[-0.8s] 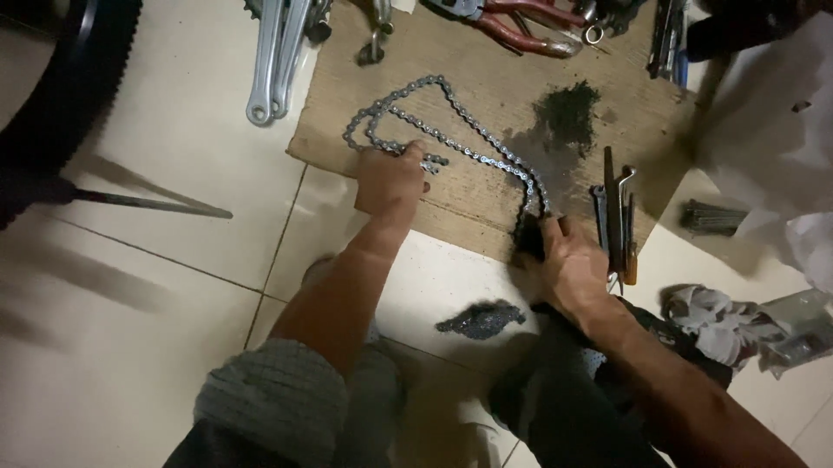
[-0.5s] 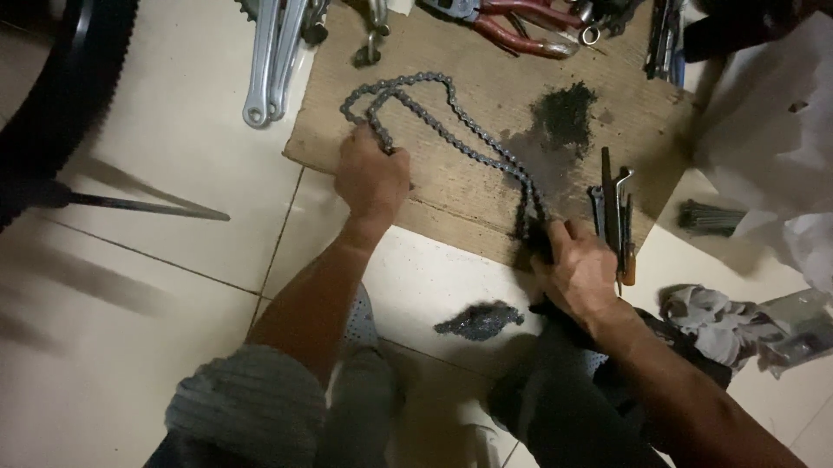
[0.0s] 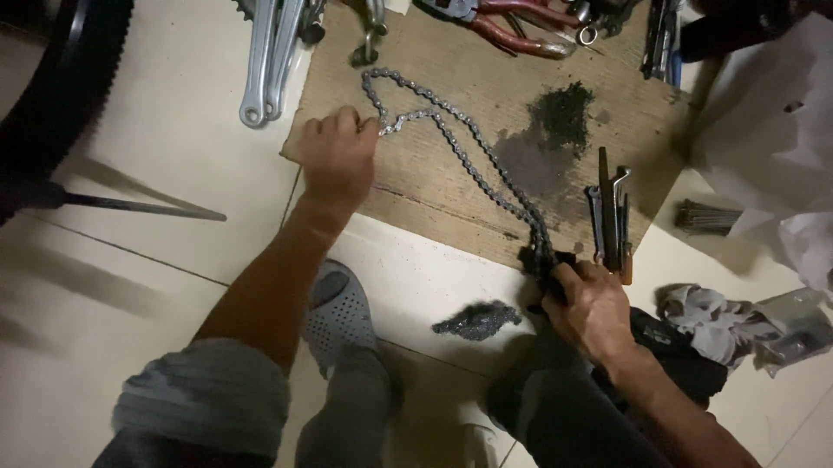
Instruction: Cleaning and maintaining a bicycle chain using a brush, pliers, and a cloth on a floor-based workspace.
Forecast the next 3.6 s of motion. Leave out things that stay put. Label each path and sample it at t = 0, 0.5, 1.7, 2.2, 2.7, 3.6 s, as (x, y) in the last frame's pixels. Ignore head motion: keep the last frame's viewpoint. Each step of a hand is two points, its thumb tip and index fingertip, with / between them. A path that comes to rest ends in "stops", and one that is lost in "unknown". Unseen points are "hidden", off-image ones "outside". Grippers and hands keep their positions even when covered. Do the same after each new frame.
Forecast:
silver bicycle chain: (462, 140) (456, 134) (447, 132) (450, 133) (434, 153) (426, 150)
black cloth: (547, 276) (544, 277) (535, 249) (540, 255) (542, 264) (541, 257)
left hand: (367, 124)/(370, 126) (342, 156)/(345, 142) (343, 144)/(332, 144) (331, 137)/(320, 130) (332, 134)/(318, 123) (315, 135)/(314, 125)
right hand: (544, 295)/(557, 276) (560, 301)/(559, 281) (544, 216)/(548, 202) (543, 224)/(555, 217) (561, 249)/(560, 233) (550, 242)/(547, 207)

